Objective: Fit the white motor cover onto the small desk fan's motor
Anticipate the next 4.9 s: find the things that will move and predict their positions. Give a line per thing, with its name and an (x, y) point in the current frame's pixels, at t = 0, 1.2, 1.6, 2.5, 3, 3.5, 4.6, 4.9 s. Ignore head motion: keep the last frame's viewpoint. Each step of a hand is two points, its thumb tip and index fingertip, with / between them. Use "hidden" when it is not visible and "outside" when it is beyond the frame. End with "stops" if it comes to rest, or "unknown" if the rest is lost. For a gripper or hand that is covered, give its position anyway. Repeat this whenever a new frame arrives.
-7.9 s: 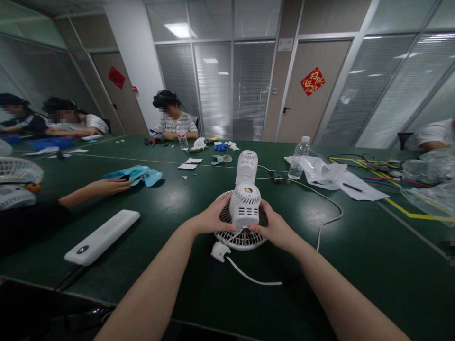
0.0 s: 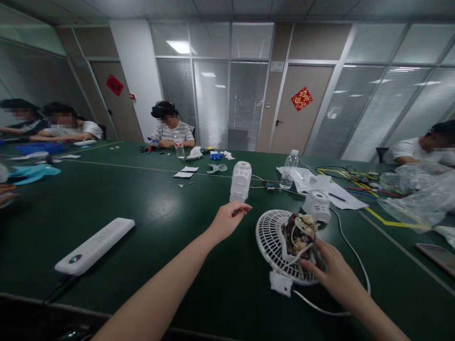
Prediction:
small white desk fan with grille and motor: (291, 246) (234, 233) (234, 232) (229, 243) (239, 240) (245, 239) (245, 241) (246, 244)
white vented motor cover: (242, 174) (237, 172) (238, 168) (230, 211) (242, 212) (250, 211) (250, 215) (254, 218)
left hand: (244, 211)/(253, 209) (222, 207)/(225, 204) (222, 205)/(221, 204) (221, 224)/(230, 196) (233, 238)/(235, 202) unknown
right hand: (304, 257)/(307, 238) (239, 180)/(247, 163) (241, 174)/(250, 159) (234, 226)/(245, 196) (247, 230)/(255, 199) (253, 228)/(261, 200) (254, 235)/(262, 200) (259, 242)/(263, 203)

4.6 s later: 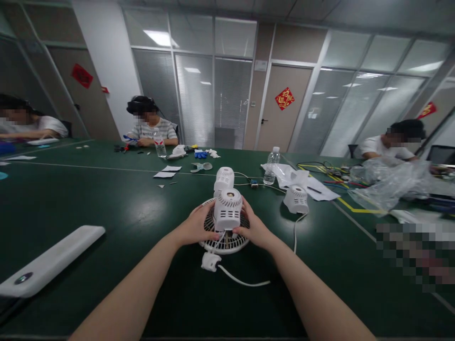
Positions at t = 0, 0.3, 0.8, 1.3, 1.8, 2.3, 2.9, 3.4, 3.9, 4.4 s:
right hand: (233, 230)/(242, 195) (238, 236)/(243, 198) (237, 237)/(240, 202) (231, 233)/(234, 204) (233, 229)/(235, 205) (233, 231)/(234, 207) (234, 236)/(234, 209) (234, 226)/(239, 198) (232, 228)/(238, 198) (228, 238)/(239, 200)

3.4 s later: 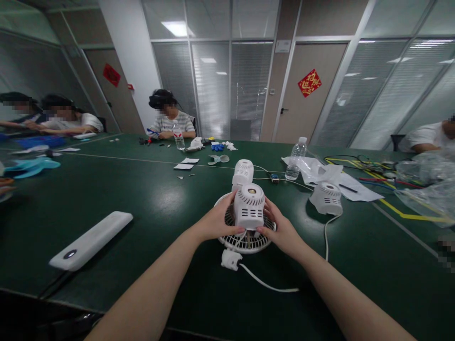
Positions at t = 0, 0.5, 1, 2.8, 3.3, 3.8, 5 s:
small white desk fan with grille and motor: (245, 238) (246, 237) (242, 234) hidden hidden (394, 266) (394, 266)
white vented motor cover: (250, 207) (249, 207) (249, 208) hidden hidden (435, 238) (338, 188)
left hand: (243, 231)/(239, 189) (241, 231)/(239, 190) (224, 198)/(225, 189) unknown
right hand: (259, 227)/(265, 195) (257, 229)/(263, 196) (252, 239)/(264, 197) unknown

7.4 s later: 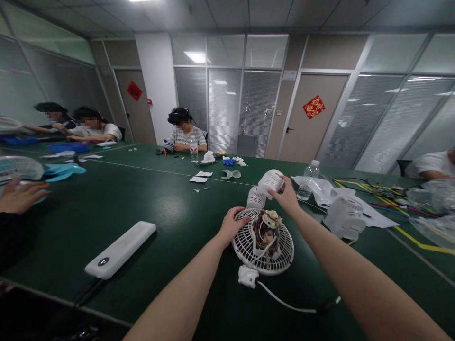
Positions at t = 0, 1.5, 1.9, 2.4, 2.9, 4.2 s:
small white desk fan with grille and motor: (264, 242) (269, 257) stops
white vented motor cover: (271, 184) (274, 227) stops
left hand: (249, 218)/(245, 209) (267, 255)/(263, 211) (267, 248)/(264, 215) (265, 248)/(263, 215) (264, 247)/(263, 214) (265, 252)/(262, 213)
right hand: (270, 189)/(280, 176) (282, 247)/(288, 215) (282, 249)/(286, 216) (283, 250)/(284, 217) (283, 249)/(285, 218) (283, 257)/(283, 220)

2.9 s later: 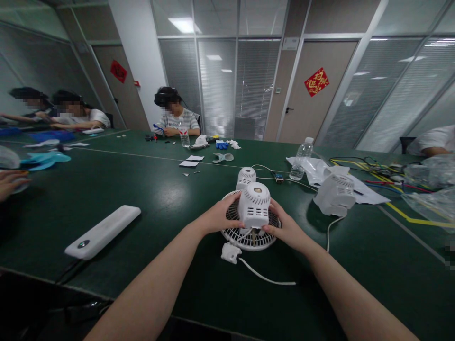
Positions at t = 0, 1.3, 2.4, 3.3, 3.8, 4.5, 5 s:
small white desk fan with grille and motor: (250, 235) (250, 236) (250, 236) (249, 236) (248, 237) (269, 245) (319, 256)
white vented motor cover: (254, 206) (255, 207) (253, 207) (253, 207) (252, 208) (285, 225) (342, 237)
left hand: (242, 225)/(244, 192) (244, 229)/(244, 192) (245, 227)/(242, 191) (245, 226)/(242, 189) (246, 230)/(242, 187) (220, 194)/(221, 193) (221, 197)/(222, 195)
right hand: (263, 226)/(268, 195) (262, 234)/(265, 198) (261, 229)/(263, 202) (263, 228)/(265, 200) (258, 238)/(264, 199) (292, 257)/(292, 214) unknown

